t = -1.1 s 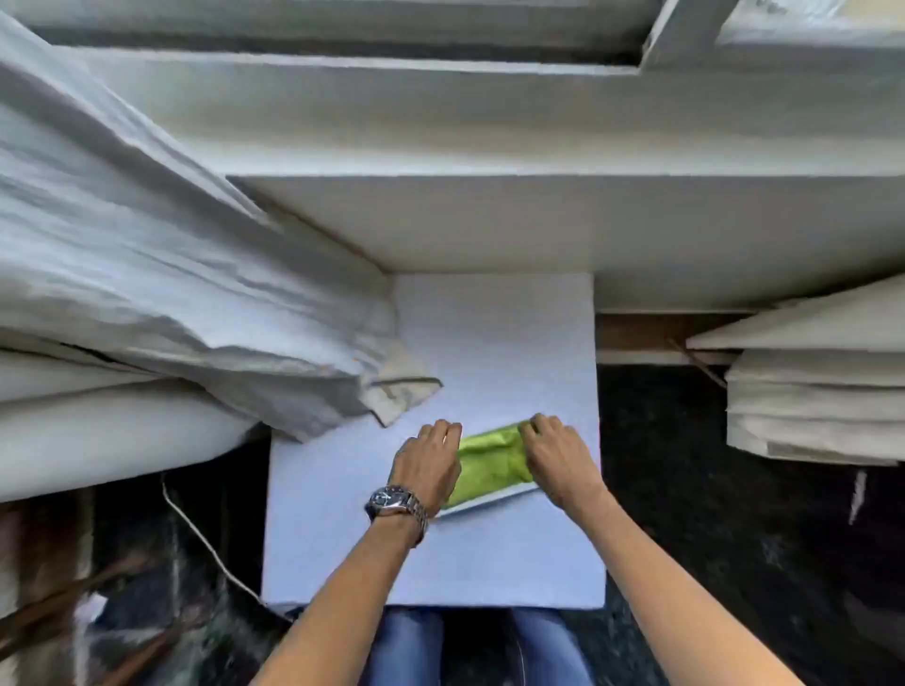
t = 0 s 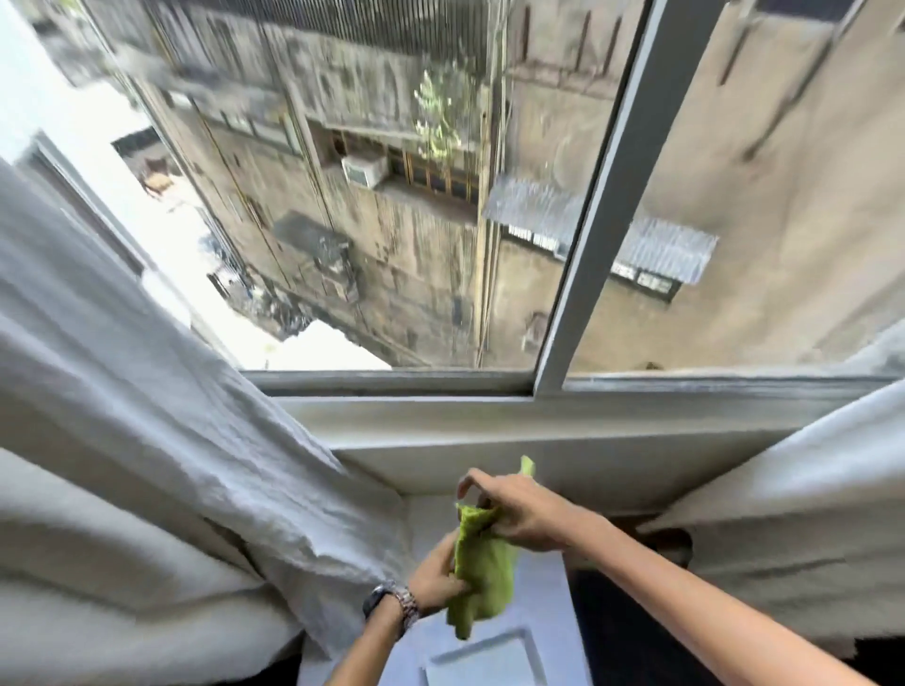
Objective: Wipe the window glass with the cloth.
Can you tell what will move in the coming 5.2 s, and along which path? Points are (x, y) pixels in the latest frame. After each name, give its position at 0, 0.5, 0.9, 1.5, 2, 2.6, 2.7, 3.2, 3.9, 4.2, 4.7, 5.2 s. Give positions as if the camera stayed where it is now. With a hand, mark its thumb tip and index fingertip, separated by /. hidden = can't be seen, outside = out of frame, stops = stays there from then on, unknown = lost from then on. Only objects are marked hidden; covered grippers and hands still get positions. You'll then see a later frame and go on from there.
folded green cloth: (485, 563) (384, 234) hidden hidden outside outside outside outside hidden outside outside hidden
left hand: (478, 589)/(472, 529) (408, 267)/(398, 203) unknown
right hand: (491, 524)/(468, 492) (401, 71)/(308, 31) unknown

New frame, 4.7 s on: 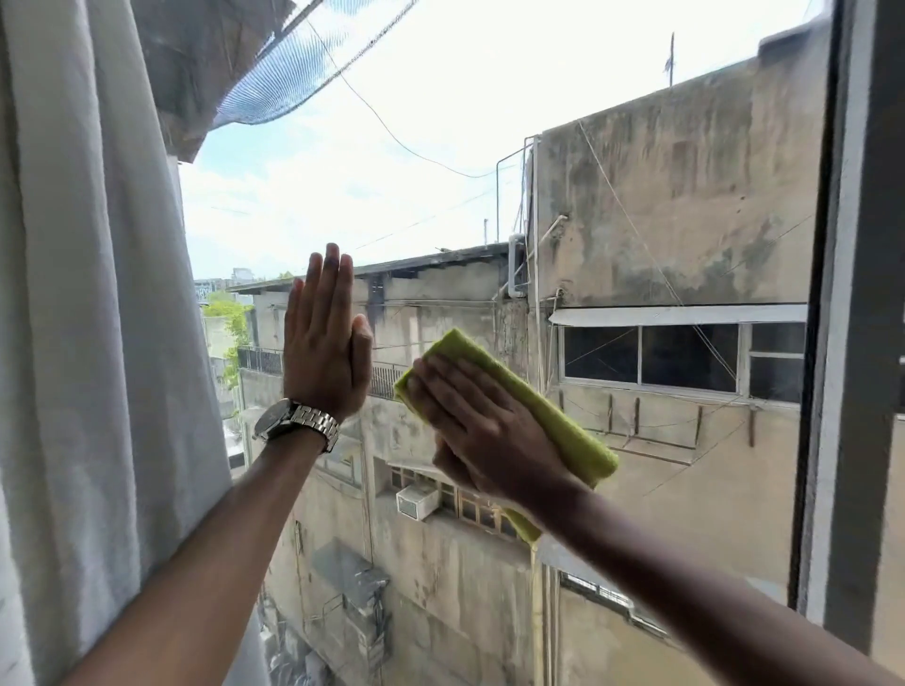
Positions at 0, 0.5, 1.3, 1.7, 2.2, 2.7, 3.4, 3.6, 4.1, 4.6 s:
folded green cloth: (505, 431) (665, 239) (623, 213) (526, 334) (672, 244) (474, 311) (607, 246) (459, 258) (582, 334) (518, 272)
left hand: (356, 316)/(340, 259) (359, 314)/(338, 257) (360, 316)/(341, 261) (360, 317)/(342, 261) (358, 318)/(341, 260) (352, 319)/(338, 262) (361, 320)/(336, 262) (350, 320)/(329, 263) (345, 316)/(318, 263) (357, 312)/(339, 265)
right hand: (439, 423)/(421, 372) (590, 203)/(639, 128) (535, 188)/(581, 103) (445, 348)/(440, 269) (582, 268)/(577, 176) (401, 293)/(423, 225) (557, 188)/(633, 132) (388, 222)/(432, 157) (522, 308)/(521, 246) (434, 254)/(486, 175)

